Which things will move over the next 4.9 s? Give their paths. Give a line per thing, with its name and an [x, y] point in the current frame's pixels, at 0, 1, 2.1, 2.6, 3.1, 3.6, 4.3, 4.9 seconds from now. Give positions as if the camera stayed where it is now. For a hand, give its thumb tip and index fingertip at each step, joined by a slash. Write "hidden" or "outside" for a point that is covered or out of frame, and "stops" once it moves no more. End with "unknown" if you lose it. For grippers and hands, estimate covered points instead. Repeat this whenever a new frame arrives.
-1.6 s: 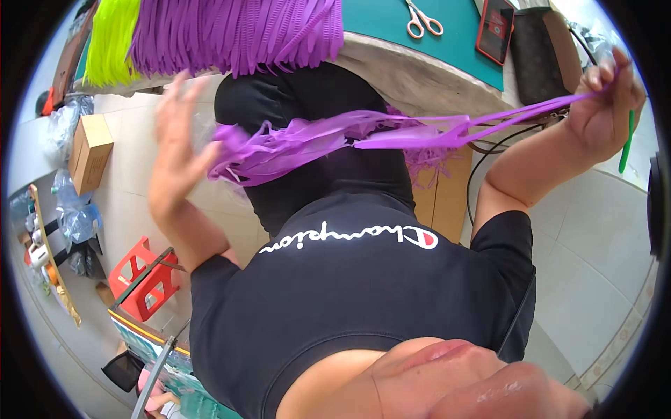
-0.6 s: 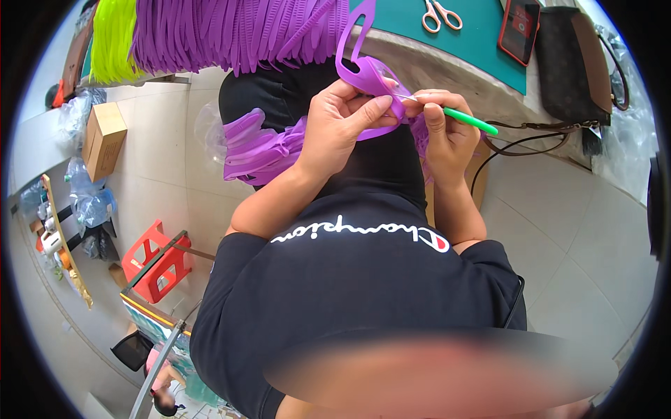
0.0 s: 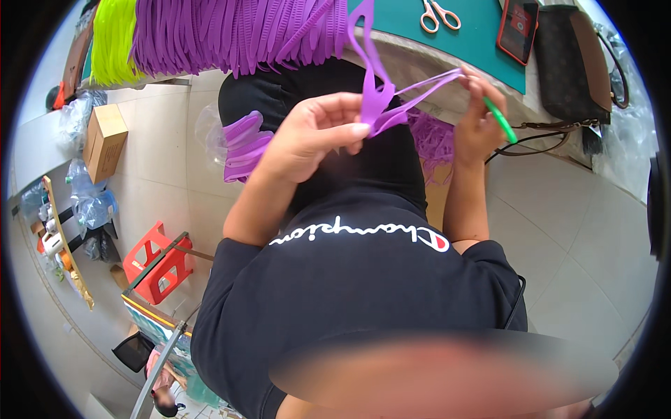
green-handled trimming knife: [494, 112] [411, 67] hidden [432, 23] [298, 135] [370, 116] [497, 105] [445, 101]
bundle of purple rubber straps: [247, 147] [247, 147] [247, 147] [276, 163] [230, 176] [244, 153] [353, 105] [348, 107]
purple rubber strap: [375, 100] [372, 162] hidden hidden hidden hidden hidden hidden
left hand: [360, 126]/[370, 105] [345, 207]/[373, 193] [267, 43]/[249, 10] [224, 162]/[246, 159] [194, 172]/[199, 153] [205, 164]/[195, 133] [386, 110]/[386, 83] [366, 95]/[363, 69]
right hand: [473, 85]/[471, 77] [389, 51]/[377, 74] unknown

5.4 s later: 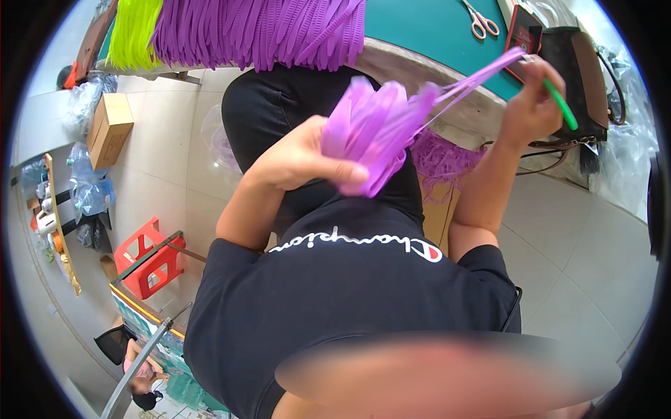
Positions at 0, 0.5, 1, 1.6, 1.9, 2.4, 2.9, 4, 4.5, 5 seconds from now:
green-handled trimming knife: [556, 96] [451, 145] [424, 155] [438, 121] [527, 153] hidden hidden hidden hidden hidden
bundle of purple rubber straps: [372, 134] [356, 112] [351, 103] [354, 102] [361, 127] [297, 149] [223, 145] [261, 160] [283, 154] [301, 156]
purple rubber strap: hidden hidden hidden hidden [431, 102] [456, 140] [471, 170] [472, 124] hidden hidden
left hand: [362, 177]/[374, 151] [365, 87]/[369, 87] [371, 83]/[370, 80] [372, 98]/[355, 59] [341, 101]/[305, 48] [191, 123]/[154, 109] [119, 156]/[104, 161] [351, 131]/[355, 123] [239, 139]/[217, 113] [249, 159]/[270, 156]
right hand: [532, 63]/[532, 61] [418, 106]/[419, 96] [386, 117]/[391, 109] [398, 105]/[419, 104] [508, 135]/[521, 136] [611, 183]/[608, 183] [632, 211]/[630, 211] unknown

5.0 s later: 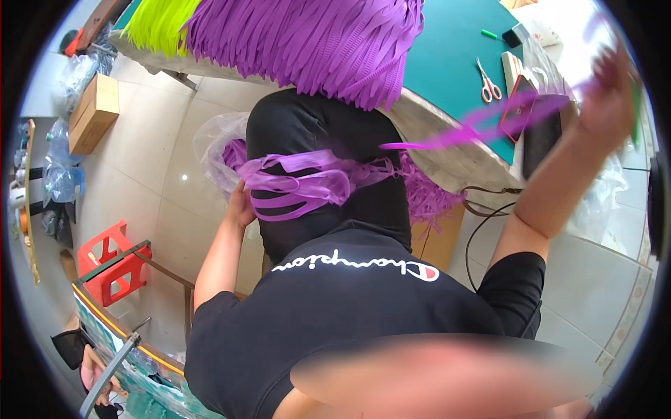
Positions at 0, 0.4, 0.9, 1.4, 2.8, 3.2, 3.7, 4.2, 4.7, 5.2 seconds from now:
green-handled trimming knife: hidden hidden hidden [533, 135] [438, 158] [463, 173] [460, 158] [444, 173] [452, 163] [563, 142]
bundle of purple rubber straps: [301, 183] [289, 190] [273, 188] [248, 173] [393, 148] [389, 143] [392, 144] [388, 139] [386, 141] [392, 203]
left hand: [247, 179]/[268, 179] [227, 186]/[238, 181] [191, 179]/[200, 168] [219, 145]/[237, 118] [373, 134]/[389, 145] [393, 147]/[405, 127] [405, 147]/[408, 133] [398, 139]/[400, 128] [398, 140]/[400, 130] [362, 242]/[378, 236]

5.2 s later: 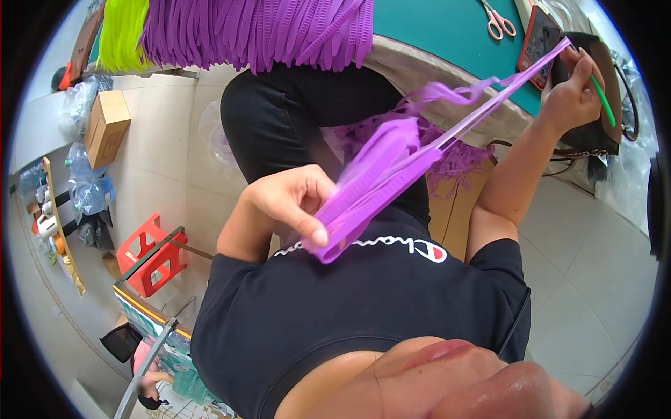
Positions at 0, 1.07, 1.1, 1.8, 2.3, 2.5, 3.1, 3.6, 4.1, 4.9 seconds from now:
green-handled trimming knife: [601, 95] [409, 130] [415, 128] hidden hidden hidden [634, 210] [498, 133] [471, 145] [474, 143]
bundle of purple rubber straps: [369, 183] [344, 105] [344, 105] [303, 131] [240, 159] [235, 153] [273, 161] stops
purple rubber strap: hidden hidden hidden [435, 114] [484, 191] [474, 191] [439, 164] [407, 117] [397, 97] [395, 97]
left hand: [321, 240]/[345, 228] [359, 86]/[354, 86] [358, 85]/[354, 84] [241, 112]/[209, 88] [122, 173]/[109, 171] [126, 166]/[115, 159] [402, 182]/[398, 144] [406, 132]/[416, 111] [404, 120]/[405, 100] [401, 118]/[401, 98]
right hand: [576, 55]/[571, 45] [389, 118]/[389, 115] [394, 117]/[393, 116] [602, 168]/[591, 168] [633, 213]/[630, 211] [640, 221]/[636, 219] [647, 145]/[648, 162] [468, 93]/[463, 82] [446, 132]/[427, 127] [450, 132]/[432, 129]

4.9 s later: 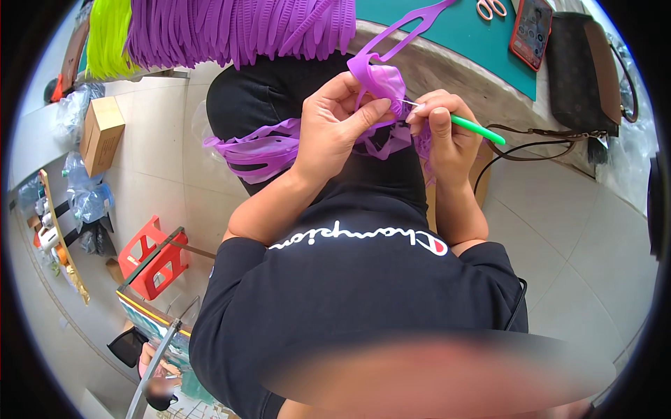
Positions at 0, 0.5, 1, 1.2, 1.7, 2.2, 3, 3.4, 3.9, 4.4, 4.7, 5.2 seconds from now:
green-handled trimming knife: [465, 125] [488, 123] [513, 94] [529, 110] [423, 119] [486, 60] hidden outside outside [549, 61] [548, 68] [544, 70]
bundle of purple rubber straps: [259, 149] [259, 149] [259, 149] [259, 149] [259, 149] [259, 149] [259, 149] [259, 149] [259, 149] [287, 142] stops
purple rubber strap: [380, 81] [392, 93] [351, 87] [298, 69] [327, 46] [411, 64] hidden hidden hidden hidden hidden hidden
left hand: [387, 103]/[386, 82] [390, 127]/[395, 90] [348, 112]/[346, 103] [309, 86]/[316, 82] [296, 19]/[312, 12] [409, 110]/[417, 104] [258, 26]/outside [266, 76]/[262, 60] [292, 74]/[281, 41] [213, 153]/[224, 148] [214, 151]/[226, 140] [168, 160]/[177, 137]
right hand: [440, 114]/[421, 112] [453, 89]/[448, 87] [492, 72]/[482, 73] [506, 78]/[489, 77] [374, 115]/[395, 110] [477, 24]/[446, 27] unknown

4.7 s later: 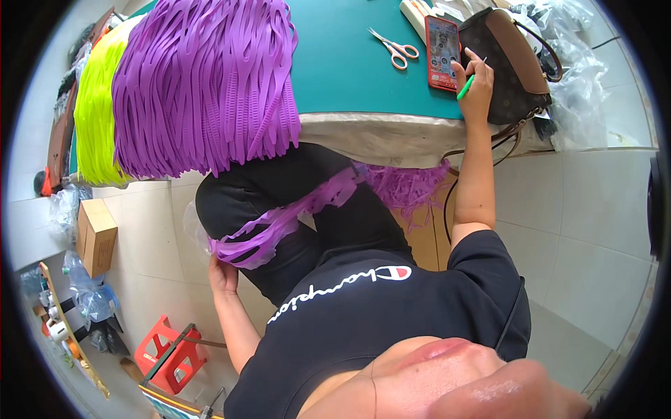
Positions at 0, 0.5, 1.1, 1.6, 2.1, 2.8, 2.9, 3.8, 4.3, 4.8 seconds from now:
green-handled trimming knife: [468, 84] [464, 88] [472, 86] [478, 92] [476, 110] [473, 112] [472, 113] [475, 109] [484, 113] [480, 112]
bundle of purple rubber straps: [270, 230] [271, 229] [259, 234] [252, 239] [285, 207] [263, 241] [267, 232] [309, 183] [306, 188] [311, 217]
left hand: [211, 248]/[219, 237] [174, 259]/[178, 239] [160, 268]/[147, 246] [151, 267]/[148, 243] [236, 232]/[206, 177] [208, 285]/[185, 227] [222, 274]/[195, 209] [289, 205]/[268, 162] [291, 208]/[280, 175] [293, 225]/[287, 199]
right hand: [453, 63]/[469, 70] [449, 65]/[464, 74] [459, 59]/[470, 67] [468, 64]/[474, 74] [470, 81]/[465, 87] [463, 84]/[456, 80] [462, 85]/[455, 79] [471, 81]/[466, 89] [488, 85]/[474, 87] [481, 82]/[471, 87]

